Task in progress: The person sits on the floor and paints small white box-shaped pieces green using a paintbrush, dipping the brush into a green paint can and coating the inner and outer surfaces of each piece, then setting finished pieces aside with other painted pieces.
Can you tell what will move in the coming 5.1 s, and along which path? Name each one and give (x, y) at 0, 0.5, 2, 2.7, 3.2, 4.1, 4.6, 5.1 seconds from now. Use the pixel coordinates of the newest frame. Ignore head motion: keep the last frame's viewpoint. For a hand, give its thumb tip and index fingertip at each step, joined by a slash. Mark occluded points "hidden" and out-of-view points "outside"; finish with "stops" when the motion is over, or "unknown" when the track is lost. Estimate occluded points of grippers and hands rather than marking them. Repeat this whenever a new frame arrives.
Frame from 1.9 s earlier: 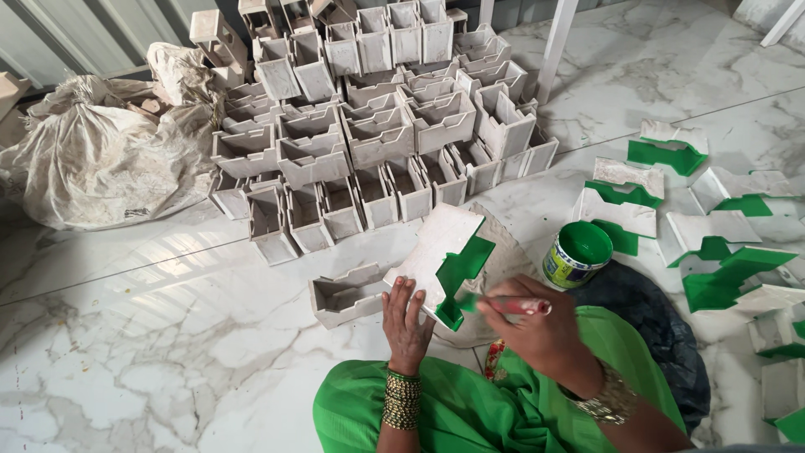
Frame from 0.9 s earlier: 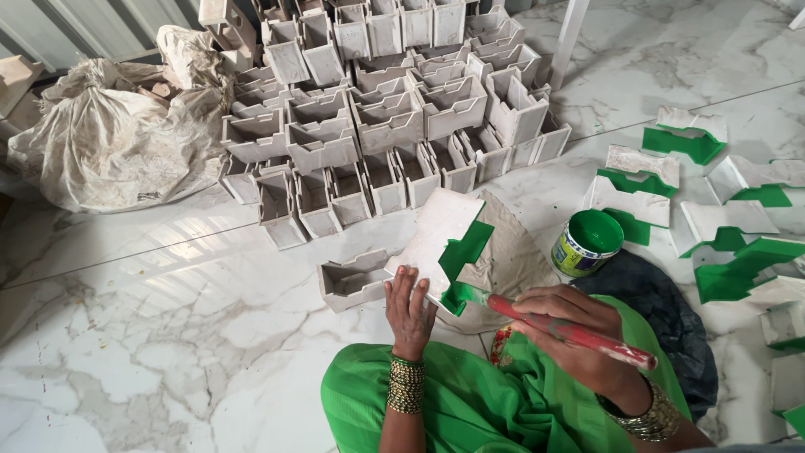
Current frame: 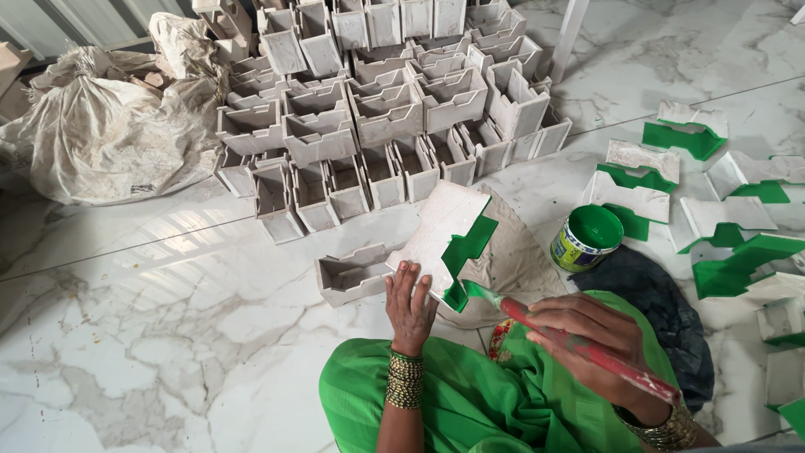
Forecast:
red-handled paintbrush: (558, 335) (545, 340) (489, 356) (441, 328) (464, 327) (448, 298) (516, 329) (484, 303)
partly green white box piece: (447, 243) (447, 243) (374, 274) (387, 275) (394, 265) (394, 244) (395, 241) (416, 233)
left hand: (432, 287)/(426, 277) (432, 288)/(426, 276) (366, 276)/(400, 243) (379, 286)/(403, 251) (367, 286)/(391, 257) (366, 277)/(390, 252) (365, 277)/(388, 250) (378, 262)/(401, 247)
right hand: (530, 339)/(534, 315) (517, 344)/(522, 323) (504, 394)/(517, 372) (417, 322)/(429, 309) (438, 323)/(446, 308) (450, 299)/(431, 296) (514, 337)/(498, 331) (491, 319)/(477, 305)

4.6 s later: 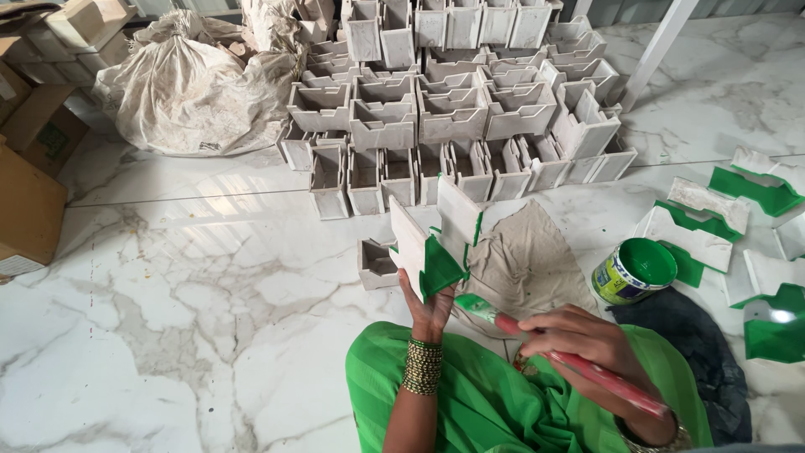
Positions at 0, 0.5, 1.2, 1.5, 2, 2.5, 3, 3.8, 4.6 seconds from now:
red-handled paintbrush: (550, 349) (519, 317) (741, 306) (718, 300) (663, 296) (653, 298) (685, 307) (708, 333) (706, 332)
partly green white box piece: (433, 242) (455, 238) (430, 258) (426, 261) (426, 276) (421, 282) (424, 278) (426, 273) (429, 269)
left hand: (398, 270)/(424, 249) (413, 259)/(437, 248) (393, 278)/(409, 266) (388, 279)/(408, 268) (385, 291)/(402, 276) (381, 298)/(400, 284) (384, 294)/(400, 280) (385, 290)/(403, 276) (389, 286)/(407, 272)
right hand: (545, 357)/(531, 347) (524, 334)/(512, 317) (707, 292)/(738, 288) (689, 291)/(715, 284) (643, 296)/(658, 285) (630, 299)/(645, 291) (662, 303)/(683, 296) (701, 320)/(719, 320) (703, 318)/(714, 318)

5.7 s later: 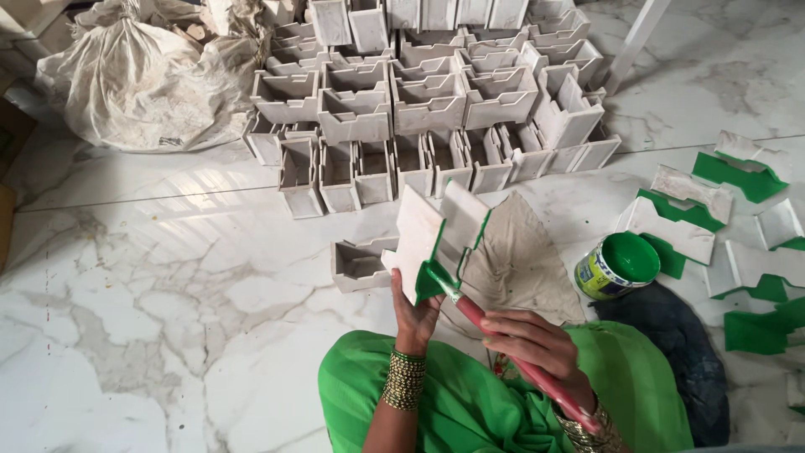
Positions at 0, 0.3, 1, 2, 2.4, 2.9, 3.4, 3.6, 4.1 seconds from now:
red-handled paintbrush: (501, 336) (505, 319) (496, 320) (474, 305) (470, 302) (479, 313) (473, 317) (496, 338) (487, 333)
right hand: (497, 350)/(490, 336) (497, 324)/(488, 314) (492, 320)/(482, 309) (466, 306)/(453, 288) (462, 302)/(448, 283) (468, 310)/(463, 295) (464, 314)/(459, 299) (492, 345)/(490, 335) (482, 335)/(479, 326)

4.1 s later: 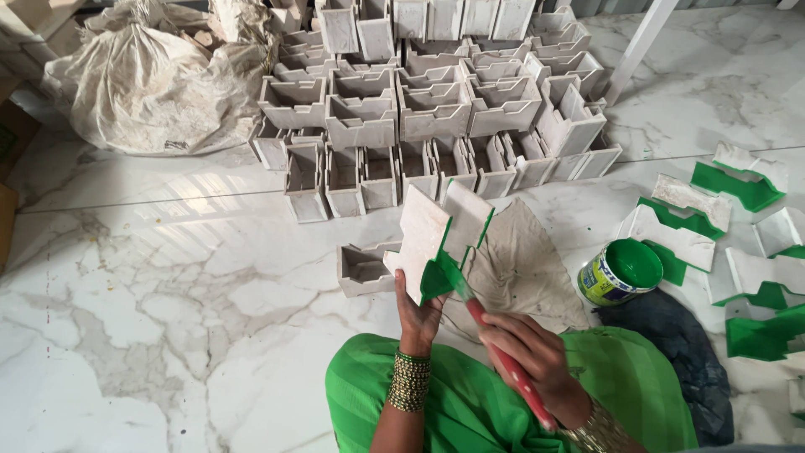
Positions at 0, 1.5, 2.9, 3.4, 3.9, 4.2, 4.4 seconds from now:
red-handled paintbrush: (493, 337) (503, 339) (469, 321) (484, 337) (568, 336) (674, 316) (611, 333)
left hand: (396, 273)/(420, 257) (396, 270)/(421, 254) (397, 274)/(414, 256) (396, 273)/(415, 258) (402, 273)/(415, 253) (446, 281)/(380, 271) (456, 282)/(382, 270)
right hand: (487, 340)/(485, 330) (499, 350)/(494, 337) (457, 311)/(462, 303) (472, 330)/(480, 326) (554, 336)/(571, 335) (676, 327)/(705, 325) (626, 356)/(656, 348)

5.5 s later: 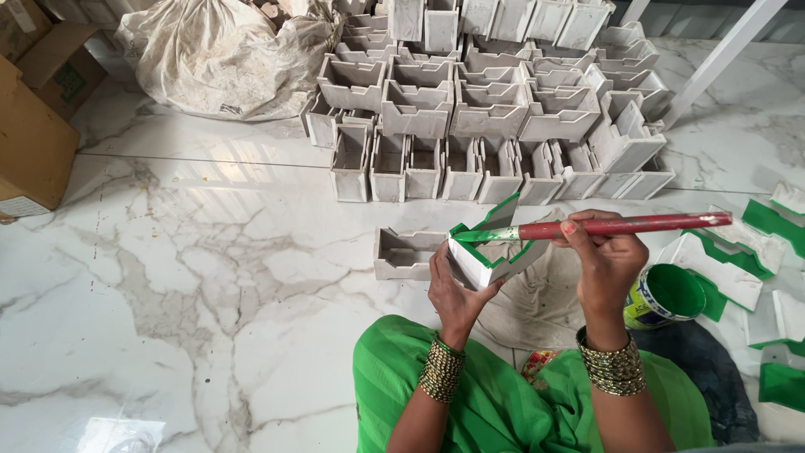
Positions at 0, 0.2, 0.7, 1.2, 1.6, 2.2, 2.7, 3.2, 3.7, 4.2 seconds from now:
red-handled paintbrush: (585, 228) (580, 225) (583, 228) (584, 234) (586, 239) (585, 237) (583, 238) (583, 239) (660, 304) (743, 360)
partly green white box piece: (497, 249) (497, 249) (499, 250) (499, 251) (499, 251) (506, 253) (506, 255) (507, 254) (477, 237) (447, 230)
left hand: (501, 281)/(446, 241) (501, 282)/(448, 242) (502, 284)/(450, 242) (502, 285)/(451, 243) (503, 286)/(451, 243) (505, 288)/(453, 242) (505, 289)/(455, 244) (506, 290)/(456, 244) (486, 283)/(449, 267) (464, 279)/(400, 244)
right hand: (570, 222)/(576, 216) (568, 219)/(571, 213) (573, 222)/(576, 216) (572, 226)/(575, 222) (574, 230)/(578, 225) (573, 230)/(578, 225) (574, 232)/(576, 225) (575, 233)/(578, 227) (681, 303)/(689, 299) outside

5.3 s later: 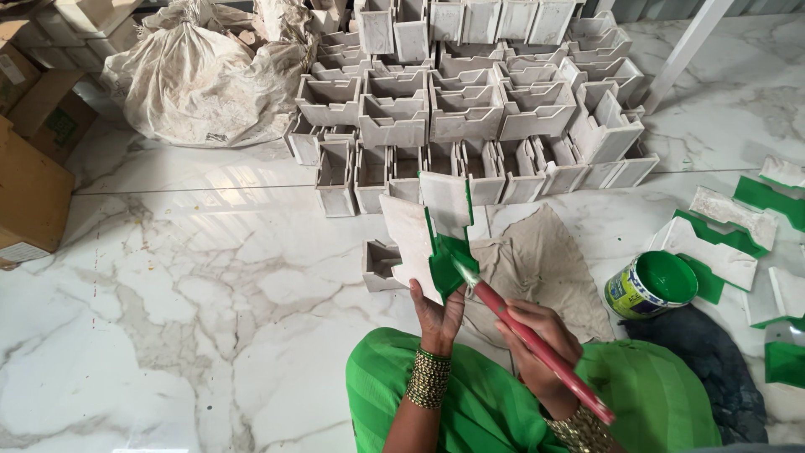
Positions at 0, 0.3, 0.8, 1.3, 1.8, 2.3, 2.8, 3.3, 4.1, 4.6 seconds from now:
red-handled paintbrush: (518, 327) (510, 305) (510, 322) (511, 314) (498, 314) (510, 339) (518, 328) (522, 331) (514, 332) (527, 326)
right hand: (498, 323)/(515, 310) (489, 300)/(506, 287) (497, 322)/(514, 314) (499, 313)/(514, 305) (484, 304)/(498, 297) (491, 329)/(508, 324) (501, 322)/(518, 316) (509, 329)/(525, 327) (498, 330)/(517, 326) (512, 326)/(533, 326)

